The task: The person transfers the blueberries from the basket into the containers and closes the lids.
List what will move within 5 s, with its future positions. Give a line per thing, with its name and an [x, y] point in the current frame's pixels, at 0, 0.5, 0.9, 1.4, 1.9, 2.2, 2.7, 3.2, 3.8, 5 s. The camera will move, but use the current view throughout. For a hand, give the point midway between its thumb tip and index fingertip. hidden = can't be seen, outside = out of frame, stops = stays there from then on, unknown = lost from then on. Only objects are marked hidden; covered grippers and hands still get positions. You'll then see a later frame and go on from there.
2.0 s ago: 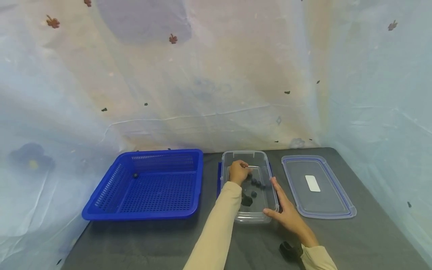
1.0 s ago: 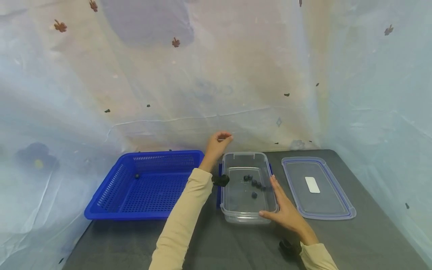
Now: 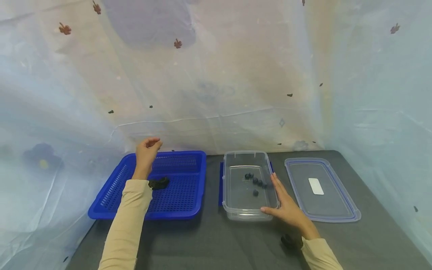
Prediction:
blueberry: [140, 175] [140, 175] [140, 175] [140, 175] [144, 175] [146, 174] [149, 174] [149, 157] [170, 142] [242, 155]
left hand: [157, 141] [135, 159] [134, 170] [138, 175] [140, 178] [143, 180] [144, 174] [145, 159] [169, 145] [240, 156]

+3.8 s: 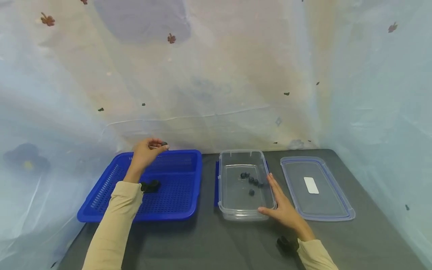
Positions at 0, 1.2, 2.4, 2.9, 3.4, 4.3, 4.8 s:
blueberry: [164, 143] [239, 156] hidden hidden hidden hidden hidden
left hand: [162, 145] [237, 156] [249, 179] [248, 182] [246, 164] [298, 175] [292, 189]

